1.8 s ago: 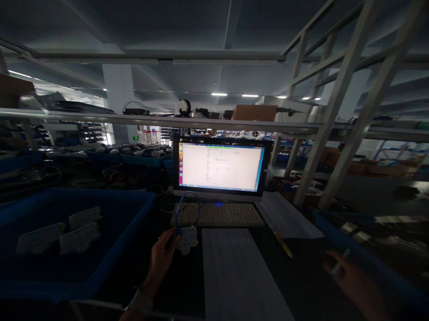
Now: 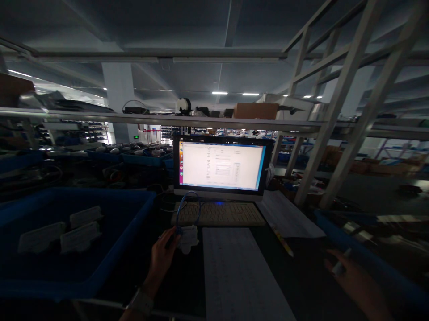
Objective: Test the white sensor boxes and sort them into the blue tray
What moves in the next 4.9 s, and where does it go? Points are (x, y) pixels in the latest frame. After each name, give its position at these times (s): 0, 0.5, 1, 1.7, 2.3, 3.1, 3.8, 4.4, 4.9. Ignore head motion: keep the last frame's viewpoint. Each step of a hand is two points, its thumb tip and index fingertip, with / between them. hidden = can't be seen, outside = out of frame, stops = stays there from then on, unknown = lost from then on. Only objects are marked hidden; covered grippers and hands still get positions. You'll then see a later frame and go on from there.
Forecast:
blue cable: (182, 199) (183, 199) (182, 199) (182, 199) (180, 192) (179, 189) (179, 190) (183, 200) (183, 199)

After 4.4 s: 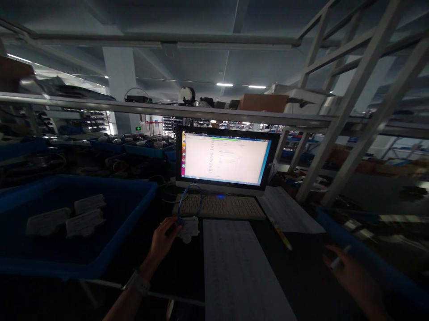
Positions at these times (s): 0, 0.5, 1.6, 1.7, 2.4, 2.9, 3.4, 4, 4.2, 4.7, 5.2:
blue cable: (184, 192) (185, 191) (185, 190) (185, 190) (185, 191) (185, 190) (185, 190) (157, 178) (154, 184) (156, 187) (156, 188)
left hand: (180, 225)/(180, 222) (180, 226)/(181, 222) (180, 226)/(179, 221) (180, 226)/(179, 221) (180, 226)/(179, 221) (180, 226)/(180, 221) (179, 225)/(180, 221) (171, 210)/(166, 207) (165, 212)/(160, 211) stops

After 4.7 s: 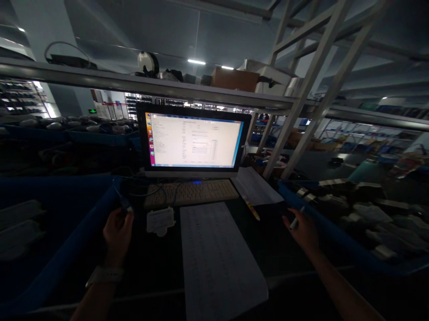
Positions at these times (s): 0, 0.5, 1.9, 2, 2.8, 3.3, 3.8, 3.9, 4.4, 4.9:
white pen: (297, 218) (296, 217) (296, 218) (297, 217) (297, 218) (296, 219) (292, 218) (271, 212) (230, 211) (228, 219)
right hand: (283, 217)/(285, 210) (283, 216)/(286, 211) (283, 217)/(285, 211) (283, 217)/(285, 211) (283, 217)/(285, 212) (282, 218)/(284, 212) (284, 213)/(278, 200) (269, 208)/(261, 200) (216, 214)/(218, 218) (214, 224)/(219, 228)

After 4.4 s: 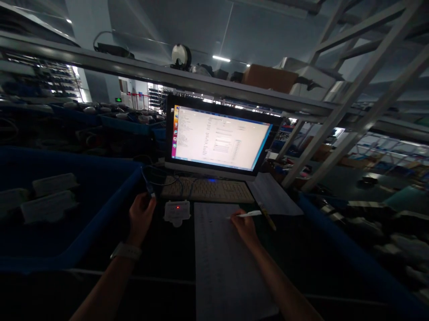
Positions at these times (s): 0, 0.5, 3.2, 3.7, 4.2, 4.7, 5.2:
white sensor box: hidden hidden hidden hidden (342, 205) (182, 200) (180, 227)
white pen: (247, 214) (243, 222) (346, 257) (355, 232) (364, 208) (191, 206) (208, 233)
right hand: (231, 215)/(232, 219) (228, 224)/(232, 229) (332, 240)/(324, 232) unknown

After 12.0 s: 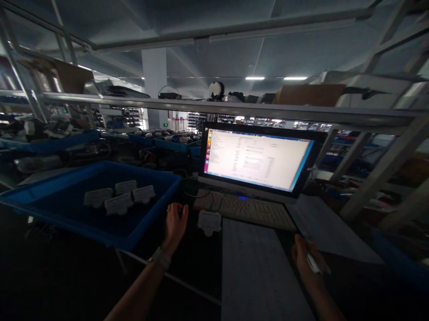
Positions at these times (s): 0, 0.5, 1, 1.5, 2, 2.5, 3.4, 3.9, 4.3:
blue cable: (186, 185) (186, 185) (202, 175) (207, 176) (208, 177) (209, 182) stops
white pen: (311, 260) (309, 260) (310, 259) (309, 259) (309, 258) (385, 285) (395, 301) (397, 301) (399, 301)
left hand: (186, 208)/(184, 209) (189, 206)/(184, 211) (205, 212)/(203, 208) (204, 215)/(204, 208) (204, 215)/(204, 209) (204, 218)/(202, 213) stops
right hand: (295, 235)/(294, 255) (296, 234)/(295, 254) (298, 236)/(296, 253) (298, 236)/(296, 254) (298, 236)/(296, 255) (358, 269)/(365, 262) (374, 290)/(371, 279) unknown

